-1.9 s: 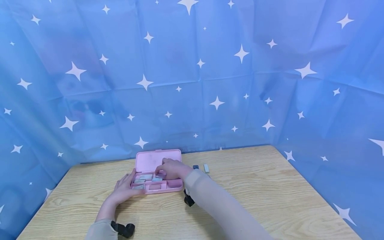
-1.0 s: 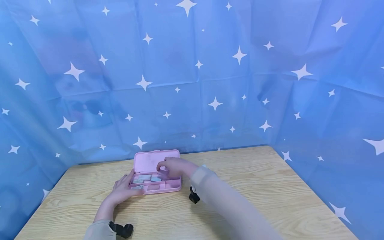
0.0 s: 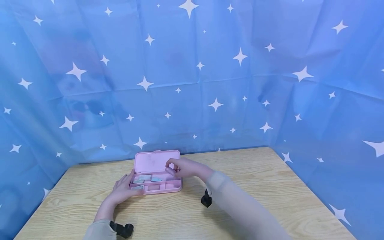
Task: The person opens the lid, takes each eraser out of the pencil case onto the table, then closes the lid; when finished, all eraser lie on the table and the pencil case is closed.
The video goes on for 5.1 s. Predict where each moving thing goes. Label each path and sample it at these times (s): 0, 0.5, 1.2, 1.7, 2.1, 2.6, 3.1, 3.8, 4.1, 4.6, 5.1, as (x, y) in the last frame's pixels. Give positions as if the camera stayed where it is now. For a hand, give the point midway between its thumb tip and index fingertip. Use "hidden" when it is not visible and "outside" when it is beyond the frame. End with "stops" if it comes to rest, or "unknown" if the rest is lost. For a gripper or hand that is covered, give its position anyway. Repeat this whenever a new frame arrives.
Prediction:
purple eraser: (171, 171) (180, 169) (194, 166) (202, 166) (207, 165) (212, 165) (215, 166) stops
right hand: (173, 171) (182, 168) (197, 167) (205, 167) (211, 168) (216, 167) stops

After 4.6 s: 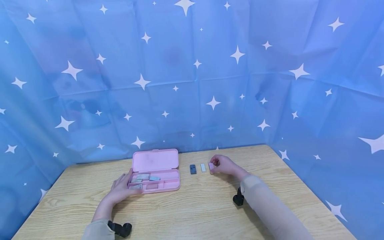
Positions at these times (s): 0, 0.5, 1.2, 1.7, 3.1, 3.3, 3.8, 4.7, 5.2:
right hand: (215, 168) (215, 168) (211, 161) (191, 164) (161, 175) (160, 176) stops

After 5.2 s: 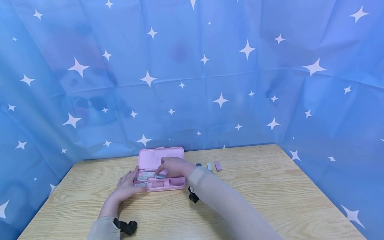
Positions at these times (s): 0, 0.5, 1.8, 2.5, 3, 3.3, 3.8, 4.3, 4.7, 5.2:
light blue eraser: (161, 177) (161, 177) (176, 165) (190, 164) (200, 163) (206, 161) (218, 159) (226, 158) (227, 162) (227, 165)
right hand: (165, 177) (166, 176) (180, 166) (193, 166) (204, 164) (211, 162) (222, 159) (230, 159) (232, 162) (231, 165)

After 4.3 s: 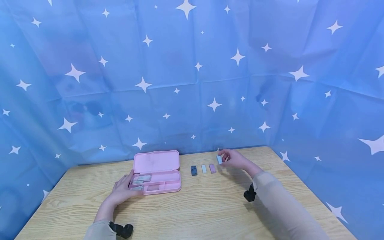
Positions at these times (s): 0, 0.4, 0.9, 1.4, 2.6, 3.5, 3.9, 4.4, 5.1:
light blue eraser: (220, 159) (221, 163) (221, 166) stops
right hand: (224, 161) (225, 164) (225, 166) (225, 167) (224, 164) (186, 169) (170, 175) (160, 184) (159, 188)

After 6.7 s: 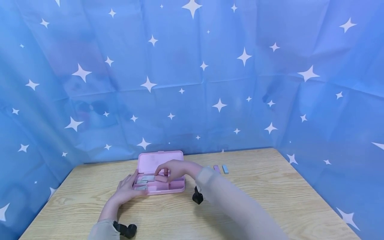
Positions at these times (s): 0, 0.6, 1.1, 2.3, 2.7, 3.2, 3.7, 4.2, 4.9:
pink eraser: (161, 179) (167, 181) (174, 180) (193, 178) (196, 179) (199, 182) (200, 185) stops
right hand: (166, 180) (172, 181) (178, 180) (197, 180) (201, 181) (204, 184) (205, 187) stops

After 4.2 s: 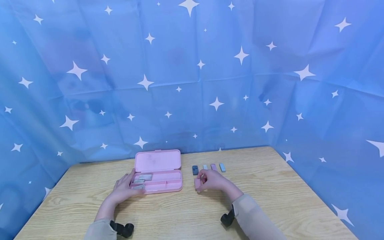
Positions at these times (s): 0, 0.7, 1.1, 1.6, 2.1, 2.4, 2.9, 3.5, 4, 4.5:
right hand: (202, 186) (202, 187) (202, 187) (202, 186) (200, 177) (188, 175) (170, 173) (151, 183) (145, 188) (144, 189)

